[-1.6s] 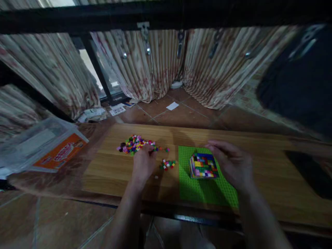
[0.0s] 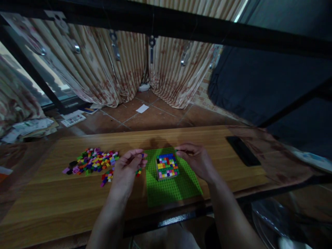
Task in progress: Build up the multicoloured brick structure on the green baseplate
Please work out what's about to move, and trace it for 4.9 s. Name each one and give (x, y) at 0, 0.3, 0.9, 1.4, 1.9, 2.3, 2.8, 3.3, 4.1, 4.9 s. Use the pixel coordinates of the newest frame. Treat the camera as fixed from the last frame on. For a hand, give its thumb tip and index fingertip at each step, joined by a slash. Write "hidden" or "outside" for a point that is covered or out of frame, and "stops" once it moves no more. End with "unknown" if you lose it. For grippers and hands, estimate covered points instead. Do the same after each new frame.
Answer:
dark purple brick: (144, 155) (147, 156) (152, 159) hidden hidden hidden hidden hidden (156, 160) (163, 159)
left hand: (144, 155)/(142, 152) (148, 155)/(146, 152) (153, 158)/(153, 155) (153, 157)/(152, 155) (152, 157)/(151, 154) (153, 158)/(153, 155) (153, 158)/(154, 155) (154, 159)/(156, 156) (153, 159)/(155, 151) (153, 157)/(154, 155)
right hand: (177, 152)/(175, 150) (174, 155)/(172, 154) (172, 156)/(172, 154) (176, 154)/(176, 150) (176, 155)/(171, 153) (174, 156)/(174, 152) (174, 156)/(175, 154) (173, 157)/(173, 156) (153, 166)/(150, 159) (167, 160)/(165, 157)

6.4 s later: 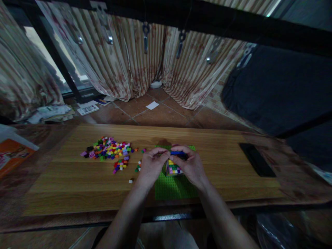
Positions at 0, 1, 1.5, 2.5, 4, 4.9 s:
lime green brick: hidden hidden hidden (130, 153) (173, 155) hidden
left hand: (171, 153)/(171, 154) (112, 142)/(115, 143) (86, 146)/(90, 147) (106, 146)/(110, 147) (170, 151)/(174, 151) (174, 152)/(176, 152)
right hand: (170, 157)/(171, 150) (140, 164)/(131, 162) (127, 159)/(122, 156) (130, 156)/(131, 157) (175, 156)/(174, 154) (173, 157)/(173, 150)

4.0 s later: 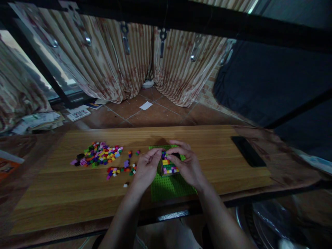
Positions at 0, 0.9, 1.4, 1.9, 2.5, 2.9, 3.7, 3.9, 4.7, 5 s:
lavender brick: (127, 163) (127, 163) (127, 163) (127, 163) (127, 163) (126, 167) (121, 162) (130, 160) (163, 154) (174, 152)
left hand: (163, 152)/(167, 151) (166, 152)/(169, 152) (165, 152)/(169, 152) (166, 154)/(170, 152) (102, 146)/(104, 146) (94, 150)/(95, 149) (117, 150)/(124, 153) (124, 150)/(130, 153) (157, 152)/(158, 152) (161, 151)/(162, 151)
right hand: (168, 156)/(167, 154) (166, 157)/(166, 150) (169, 153)/(167, 148) (168, 155)/(167, 151) (132, 181)/(121, 179) (131, 167)/(119, 166) (122, 163)/(111, 163) (132, 161)/(122, 159) (181, 147)/(180, 145) (176, 154)/(174, 150)

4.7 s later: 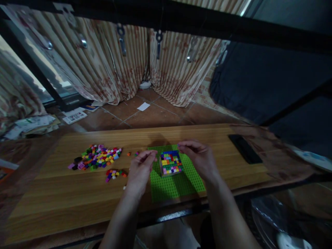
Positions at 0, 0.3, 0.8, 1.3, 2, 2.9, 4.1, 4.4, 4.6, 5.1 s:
lavender brick: (162, 154) (173, 152) (172, 154) hidden hidden (166, 156) stops
lavender brick: hidden hidden hidden hidden hidden (148, 157) (160, 154) (164, 153) (168, 155) (188, 145)
left hand: (157, 153)/(158, 153) (161, 152)/(162, 152) (169, 153)/(166, 152) (169, 153)/(166, 152) (169, 153)/(167, 154) (145, 144)/(152, 146) (156, 148)/(156, 150) (165, 154)/(165, 147) (169, 156)/(169, 146) (153, 148)/(152, 145)
right hand: (180, 147)/(179, 145) (175, 154)/(173, 150) (175, 155)/(168, 150) (175, 156)/(167, 152) (172, 153)/(169, 149) (177, 146)/(175, 146) (178, 149)/(176, 146) (174, 155)/(170, 148) (172, 157)/(166, 152) (186, 148)/(188, 145)

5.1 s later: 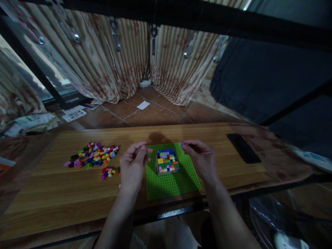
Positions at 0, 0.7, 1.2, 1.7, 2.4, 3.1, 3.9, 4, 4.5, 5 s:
lavender brick: (184, 143) (171, 152) (169, 152) stops
small white brick: (120, 185) (120, 185) (120, 185) (120, 185) (120, 185) hidden hidden hidden (175, 151) (175, 152)
left hand: (148, 146)/(148, 143) (156, 151)/(156, 149) (157, 153)/(158, 150) (156, 153)/(156, 150) (120, 148)/(120, 145) (113, 148)/(115, 145) (150, 151)/(151, 148) (155, 151)/(154, 148) (160, 153)/(161, 149) (161, 153)/(161, 149)
right hand: (182, 146)/(184, 143) (173, 153)/(169, 153) (172, 153)/(170, 152) (169, 150)/(169, 148) (170, 157)/(168, 157) (121, 187)/(119, 191) (180, 151)/(176, 149) (179, 152)/(175, 150) (174, 152)/(174, 149) (180, 147)/(178, 149)

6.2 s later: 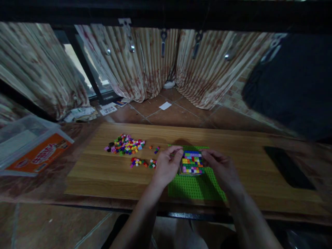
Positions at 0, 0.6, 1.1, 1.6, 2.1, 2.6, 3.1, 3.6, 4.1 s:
yellow brick: hidden hidden hidden (182, 157) (183, 157) (183, 161) (192, 154) (183, 157) hidden
light pink brick: hidden hidden hidden (179, 155) (182, 154) (184, 156) (169, 144) (176, 150) (178, 151)
left hand: (182, 151)/(185, 149) (136, 147)/(138, 142) (145, 147)/(146, 145) (179, 157)/(182, 152) (181, 157)/(182, 154) (187, 160)/(186, 159) (173, 148)/(172, 149) (180, 154)/(179, 153) (182, 155)/(181, 155)
right hand: (202, 153)/(200, 152) (211, 148)/(208, 150) (209, 147)/(206, 150) (186, 161)/(184, 151) (185, 160)/(182, 152) (187, 158)/(185, 160) (194, 156)/(191, 154) (185, 159)/(183, 156) (186, 157)/(184, 157)

